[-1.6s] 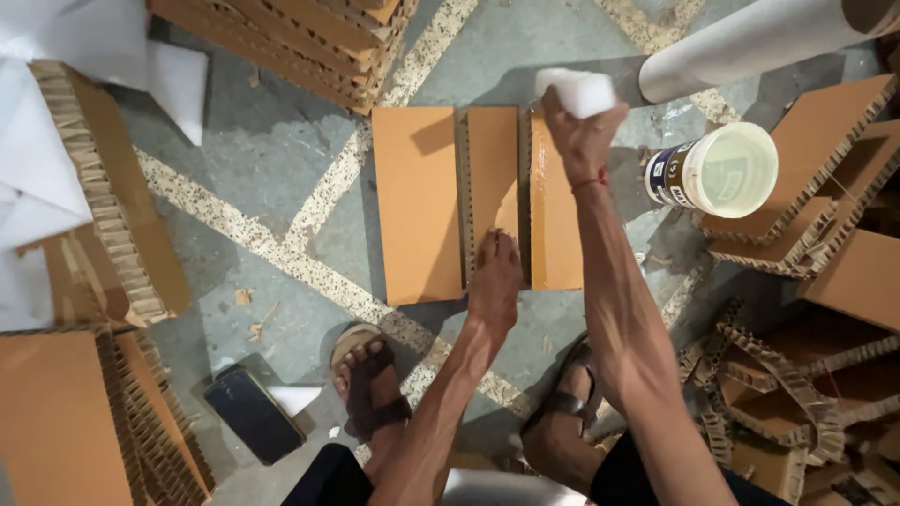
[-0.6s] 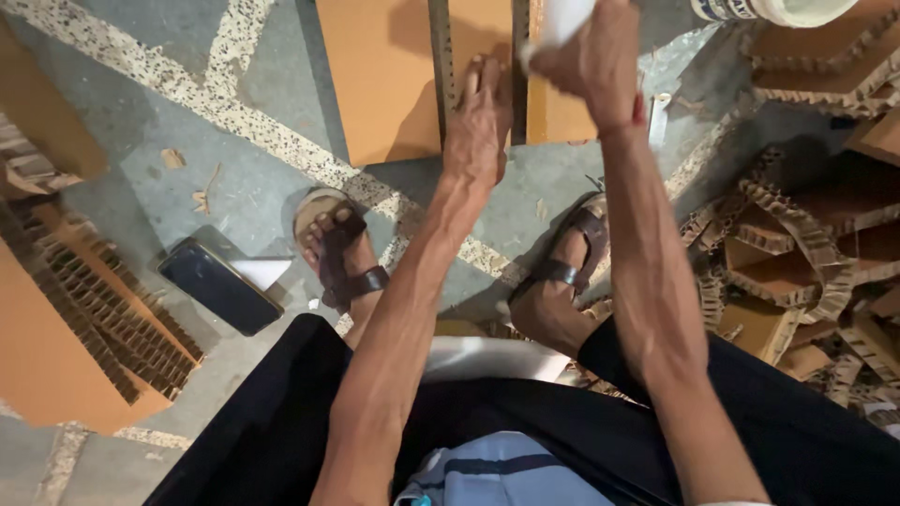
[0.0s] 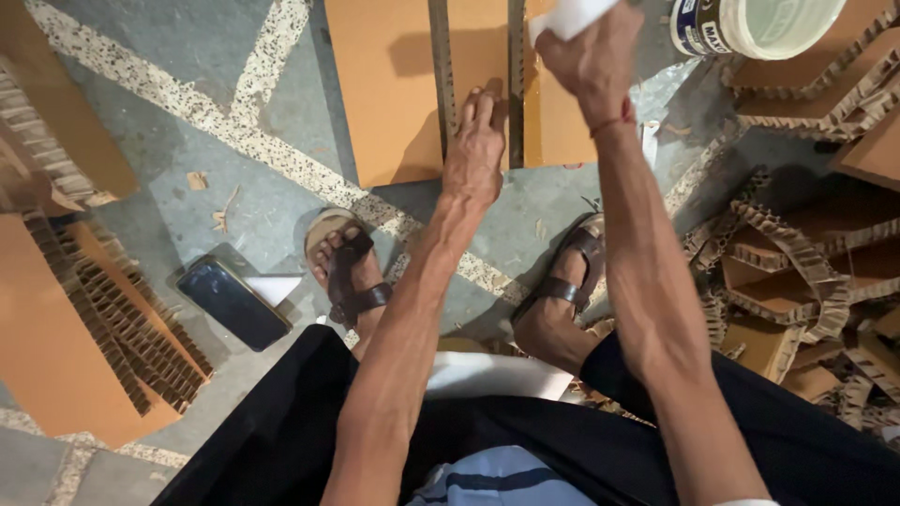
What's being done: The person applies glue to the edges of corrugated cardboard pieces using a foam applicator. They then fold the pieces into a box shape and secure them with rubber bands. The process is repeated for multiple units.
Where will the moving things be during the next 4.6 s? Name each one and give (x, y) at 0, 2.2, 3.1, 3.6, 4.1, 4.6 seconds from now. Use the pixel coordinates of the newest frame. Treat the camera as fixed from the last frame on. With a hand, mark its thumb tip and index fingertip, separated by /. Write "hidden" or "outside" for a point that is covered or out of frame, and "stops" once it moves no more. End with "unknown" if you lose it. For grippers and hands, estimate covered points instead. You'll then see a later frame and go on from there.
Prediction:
three-panel honeycomb cardboard piece: (471, 77) (471, 77) (490, 45) (487, 34) (496, 31) (506, 30)
white foam applicator strip: (570, 17) hidden (681, 142) outside outside outside
left hand: (479, 158)/(497, 99) (488, 161)/(494, 104) (491, 139)/(492, 92) (399, 107)/(365, 56) (420, 124)/(387, 58) (435, 132)/(395, 65)

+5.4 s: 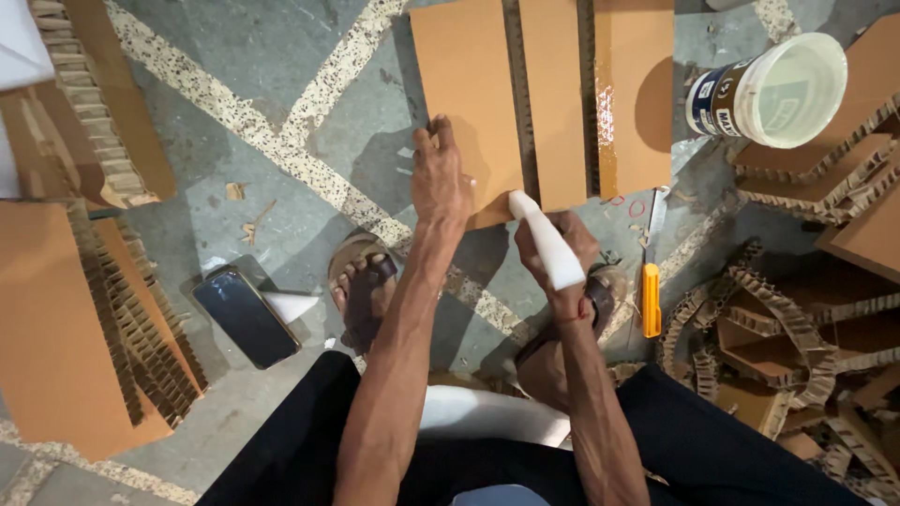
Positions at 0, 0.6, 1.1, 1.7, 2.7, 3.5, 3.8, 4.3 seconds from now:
white foam applicator strip: (546, 239) (538, 166) (523, 16) (519, 4) outside (566, 192) (553, 185) (529, 20)
right hand: (527, 218)/(543, 222) (517, 143)/(532, 149) (493, 6)/(511, 5) (489, 25)/(529, 13) outside/(539, 0) (528, 214)/(543, 185) (516, 193)/(532, 183) (498, 33)/(515, 32)

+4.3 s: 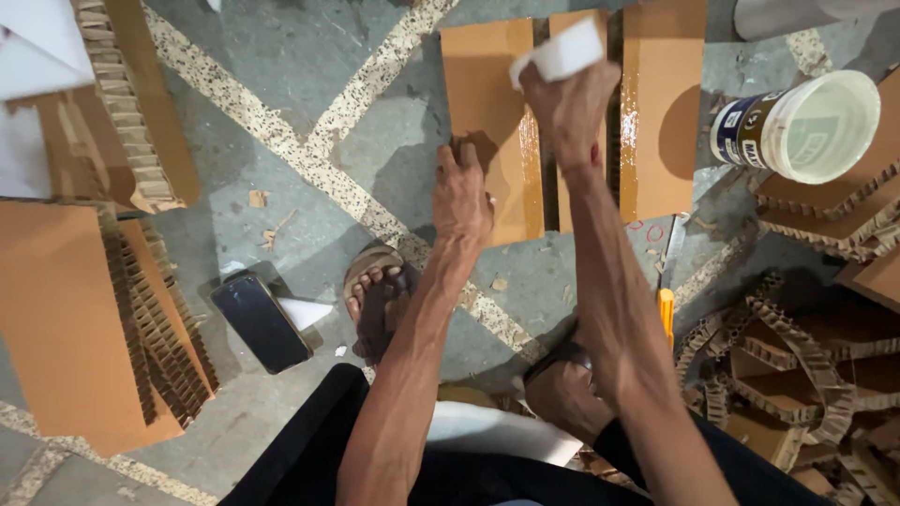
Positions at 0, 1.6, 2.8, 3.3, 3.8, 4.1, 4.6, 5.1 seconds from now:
three-panel honeycomb cardboard piece: (574, 124) (570, 151) (575, 145) (576, 137) (571, 130) (573, 132) (577, 143) (580, 146)
white foam applicator strip: (560, 53) (545, 84) (578, 214) (556, 57) (558, 107) (558, 134) (696, 262) (769, 241)
right hand: (528, 64)/(545, 64) (545, 95)/(565, 95) (540, 231)/(558, 221) (539, 49)/(551, 56) (540, 37)/(564, 37) (532, 150)/(552, 152) (657, 249)/(652, 245) (801, 264)/(790, 246)

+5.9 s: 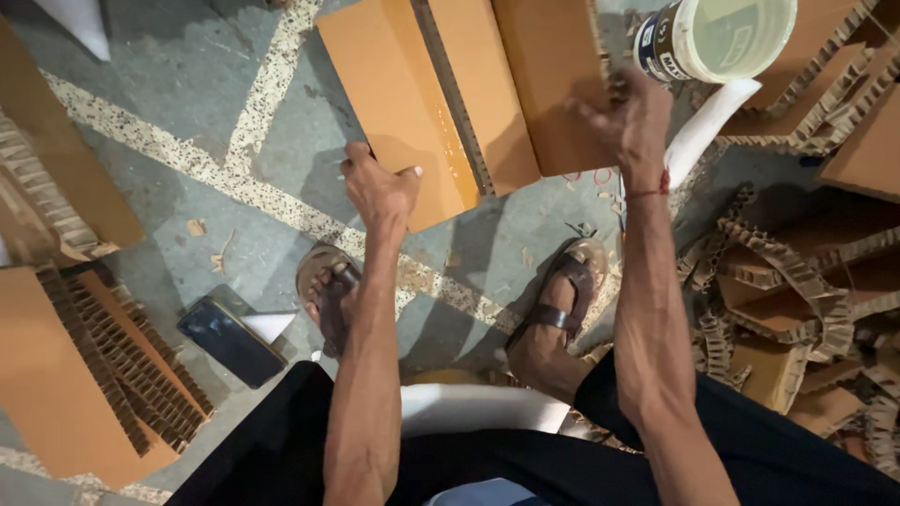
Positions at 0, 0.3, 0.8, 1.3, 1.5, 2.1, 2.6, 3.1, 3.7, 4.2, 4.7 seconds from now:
three-panel honeycomb cardboard piece: (471, 91) (466, 113) (464, 107) (467, 65) (468, 68) (476, 111) (483, 81) (475, 114) (478, 120) (472, 133) (526, 5)
left hand: (413, 166)/(367, 148) (407, 158)/(384, 126) (419, 159)/(376, 103) (441, 153)/(402, 96) (443, 144)/(408, 91) (455, 131)/(414, 101) (453, 133)/(415, 57) (450, 143)/(419, 78) (452, 143)/(420, 76) (448, 150)/(420, 89) (536, 162)/(414, 32)
right hand: (571, 97)/(598, 80) (518, 164)/(550, 128) (499, 164)/(547, 94) (479, 148)/(522, 85) (473, 139)/(524, 80) (495, 121)/(530, 82) (499, 109)/(543, 49) (466, 137)/(550, 77) (485, 135)/(546, 75) (465, 147)/(540, 88) (517, 170)/(584, 87)

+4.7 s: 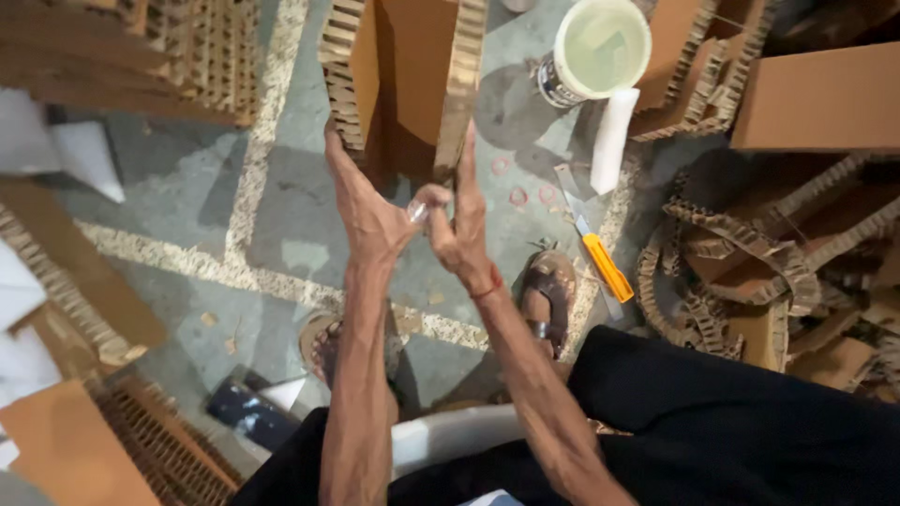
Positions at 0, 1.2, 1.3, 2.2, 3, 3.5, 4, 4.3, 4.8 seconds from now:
three-panel honeycomb cardboard piece: (405, 84) (393, 112) (406, 122) (422, 148) (395, 154) (396, 157) (399, 156) (396, 150) (404, 156)
red rubber band: (499, 166) (506, 157) (505, 158) (346, 145) (360, 126) (337, 150) (391, 134) (399, 119) (418, 108)
left hand: (450, 195)/(328, 124) (445, 197)/(322, 171) (445, 202)/(330, 164) (436, 235)/(345, 155) (350, 151)/(317, 137) (351, 246)/(291, 170) (367, 186)/(347, 131) (360, 183)/(347, 135) (355, 191)/(344, 146)
right hand: (444, 206)/(473, 130) (517, 151)/(521, 141) (510, 152)/(514, 146) (327, 136)/(311, 130) (350, 126)/(328, 123) (356, 148)/(322, 142) (383, 92)/(350, 52) (394, 62)/(390, 41) (403, 28)/(411, 11)

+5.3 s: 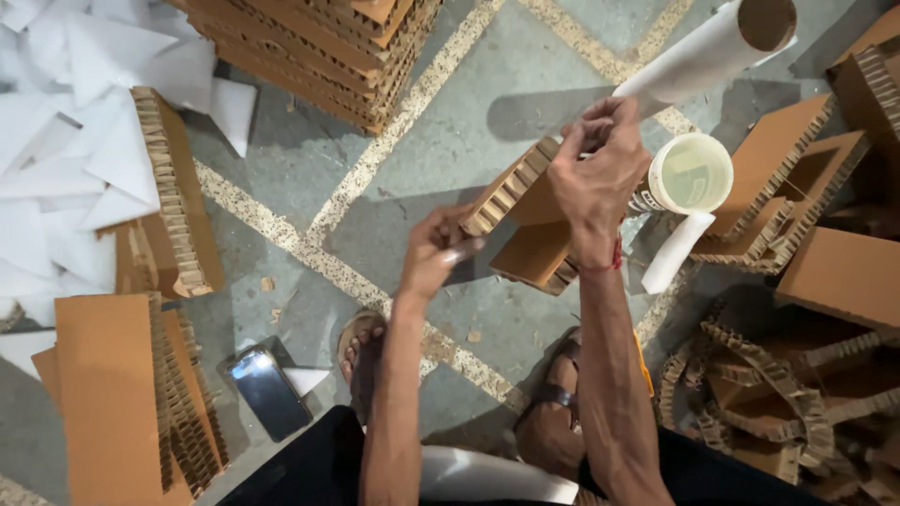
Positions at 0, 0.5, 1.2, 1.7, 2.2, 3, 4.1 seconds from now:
red rubber band: (551, 176) (558, 174) (567, 171) (563, 160) (546, 155) (574, 230) (552, 246)
left hand: (479, 242)/(475, 212) (572, 276)/(503, 171) (579, 259)/(511, 176) (579, 275)/(511, 176) (561, 268)/(525, 189) (579, 266)/(530, 221) (535, 299)/(520, 261)
right hand: (576, 124)/(591, 113) (579, 127)/(590, 116) (573, 126)/(577, 103) (589, 116)/(599, 114) (602, 135)/(563, 127) (623, 216)/(606, 200) (592, 245)/(591, 222)

